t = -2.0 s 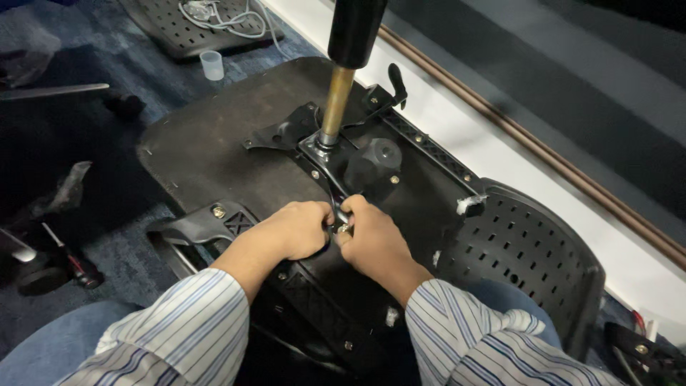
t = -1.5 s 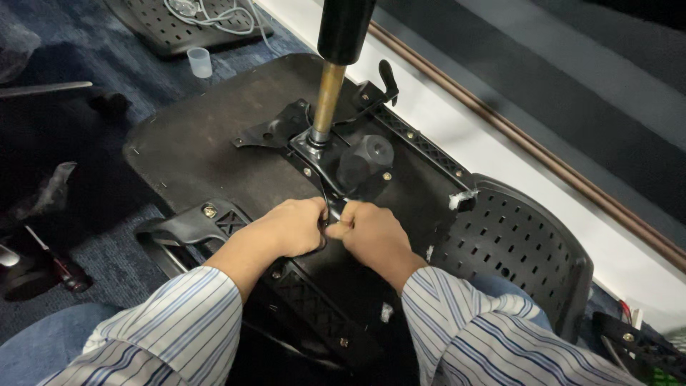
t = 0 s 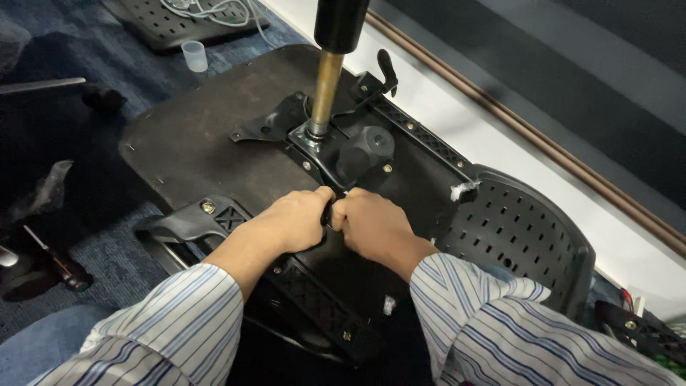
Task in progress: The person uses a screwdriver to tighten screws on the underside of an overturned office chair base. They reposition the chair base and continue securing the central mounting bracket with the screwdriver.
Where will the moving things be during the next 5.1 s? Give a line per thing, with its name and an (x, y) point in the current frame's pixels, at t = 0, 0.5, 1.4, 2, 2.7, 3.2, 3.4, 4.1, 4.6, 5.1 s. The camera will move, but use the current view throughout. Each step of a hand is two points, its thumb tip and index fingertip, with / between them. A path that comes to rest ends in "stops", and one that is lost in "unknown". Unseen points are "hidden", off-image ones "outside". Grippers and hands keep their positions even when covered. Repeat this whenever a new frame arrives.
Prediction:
black-handled screwdriver: hidden (423, 232) hidden hidden hidden hidden (412, 294) (414, 281) (429, 256) (444, 229)
small metal screw: hidden hidden (339, 210) (333, 218) (335, 208) (332, 210) (347, 208) (392, 226) (392, 218) (452, 189)
left hand: (317, 226)/(328, 201) (316, 223)/(325, 203) (323, 233)/(330, 197) (314, 221)/(328, 197) (315, 228)/(327, 214) (321, 213)/(330, 215) (334, 217)/(317, 211) (333, 200)/(337, 192) (345, 207)/(344, 204) (447, 186)/(448, 179)
right hand: (343, 227)/(336, 229) (336, 220)/(333, 218) (345, 213)/(342, 206) (334, 198)/(348, 205) (340, 220)/(350, 218) (343, 205)/(345, 205) (361, 205)/(366, 210) (400, 224)/(397, 227) (398, 219)/(397, 217) (451, 201)/(456, 196)

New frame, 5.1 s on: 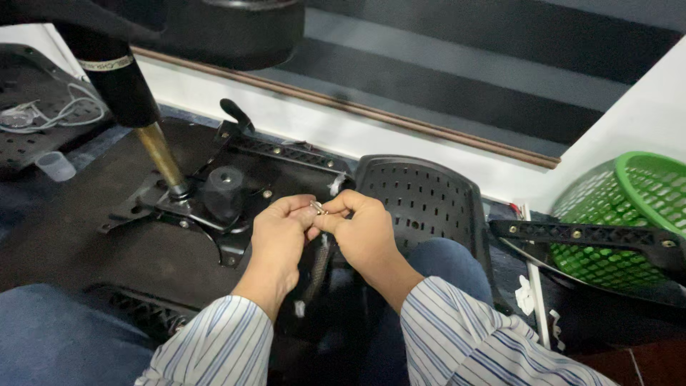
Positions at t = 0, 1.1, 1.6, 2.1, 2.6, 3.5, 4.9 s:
black office chair: (185, 223) (185, 223) (185, 223) (185, 223) (185, 223) (185, 235) (164, 236)
black-handled screwdriver: (325, 247) hidden (516, 188) (654, 150) outside (355, 306) (379, 274)
small metal screw: (318, 208) (373, 163) (556, 83) hidden hidden hidden hidden
left hand: (314, 207)/(317, 198) (365, 159)/(371, 156) (456, 154)/(468, 133) (536, 192)/(541, 187) (375, 203)/(367, 187) (192, 307)/(80, 367) (87, 306)/(15, 322)
right hand: (319, 220)/(323, 213) (362, 178)/(369, 165) (551, 101)/(567, 103) unknown

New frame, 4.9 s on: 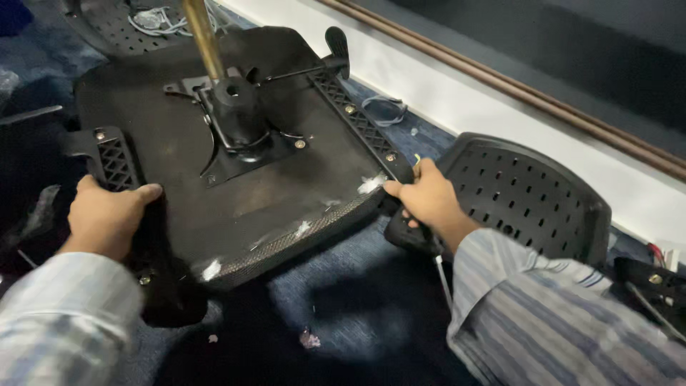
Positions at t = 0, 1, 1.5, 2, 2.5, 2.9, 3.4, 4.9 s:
black office chair: (236, 145) (239, 158) (226, 168) stops
black-handled screwdriver: (437, 257) (383, 270) (332, 162) (303, 167) (266, 165) (248, 162) (257, 162) (238, 168)
small metal screw: (300, 144) (300, 144) (300, 144) (286, 206) (282, 206) (279, 203) (275, 206) (275, 218)
left hand: (162, 188)/(110, 181) (123, 205)/(91, 211) (281, 225)/(258, 193) (286, 215)/(277, 204) (280, 213)/(272, 204) (272, 220)/(276, 201) (260, 224)/(274, 203) (295, 243)/(265, 205)
right hand: (388, 183)/(412, 175) (350, 265)/(375, 247) (345, 113)/(362, 91) (300, 112)/(310, 103) (228, 146)/(265, 107) (218, 147)/(261, 104) (252, 161)/(256, 119) (228, 159)/(233, 129)

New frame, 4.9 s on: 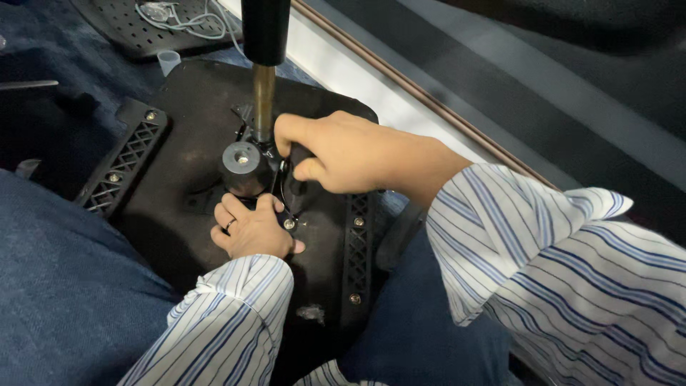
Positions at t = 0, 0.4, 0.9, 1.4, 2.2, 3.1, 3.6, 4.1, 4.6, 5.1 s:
black-handled screwdriver: (296, 184) (292, 184) (294, 186) (286, 182) (310, 185) (300, 193) (324, 180) (320, 185) (318, 189) (301, 192)
small metal screw: (289, 224) (289, 221) (289, 220) (285, 221) (304, 220) (296, 226) stops
left hand: (304, 248)/(279, 211) (304, 243)/(282, 211) (303, 243)/(284, 216) (301, 243)/(284, 217) (285, 249)/(284, 215) (287, 251)/(292, 221) (305, 248)/(290, 213) stops
right hand: (292, 177)/(294, 151) (299, 178)/(285, 156) (297, 180)/(283, 162) (286, 181)/(273, 153) (305, 153)/(328, 137) (314, 188)/(288, 178) (328, 162)/(340, 135) (321, 169)/(339, 142) (309, 171)/(331, 138) (297, 178)/(290, 150)

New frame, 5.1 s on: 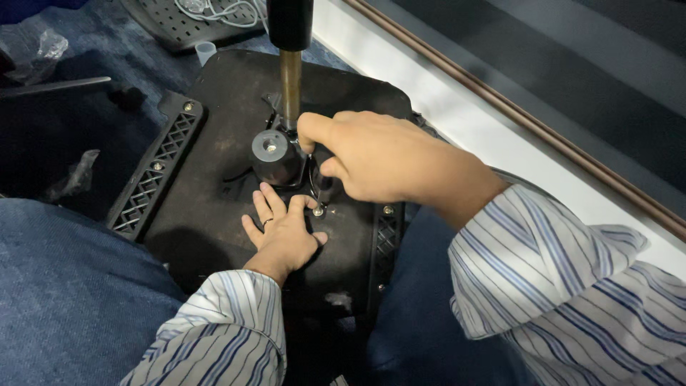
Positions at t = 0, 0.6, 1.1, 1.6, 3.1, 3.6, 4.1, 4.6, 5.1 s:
black-handled screwdriver: (323, 182) (324, 177) (331, 176) (328, 176) (339, 179) (335, 183) (330, 198) (331, 198) (330, 180)
right hand: (318, 169)/(310, 140) (315, 153)/(334, 131) (329, 156)/(347, 133) (326, 158)/(342, 138) (337, 166)/(358, 141) (334, 167)/(361, 148) (331, 186)/(368, 177) (329, 174)/(356, 153) (326, 159)/(355, 138)

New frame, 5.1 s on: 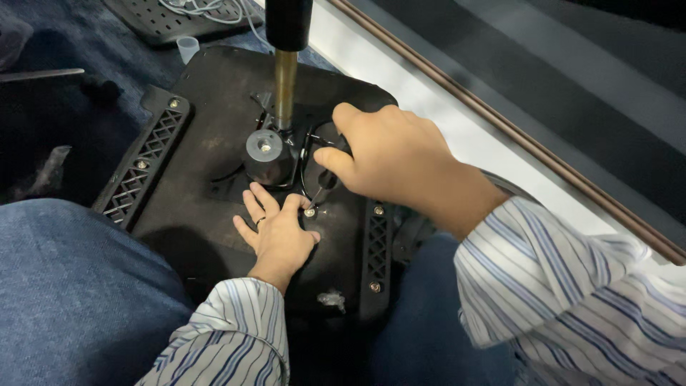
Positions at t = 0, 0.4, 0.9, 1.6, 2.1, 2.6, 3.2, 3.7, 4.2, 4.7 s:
black-handled screwdriver: (327, 180) (321, 204) (321, 189) (313, 176) (307, 178) (320, 176) (319, 178) (321, 179) (321, 191) (318, 192)
right hand: (324, 159)/(352, 139) (316, 186)/(347, 169) (311, 174)/(335, 150) (318, 175)/(306, 151) (309, 174)/(300, 159) (315, 160)/(313, 136) (324, 174)/(320, 146) (338, 174)/(323, 159) (309, 175)/(329, 152) (308, 182)/(301, 153)

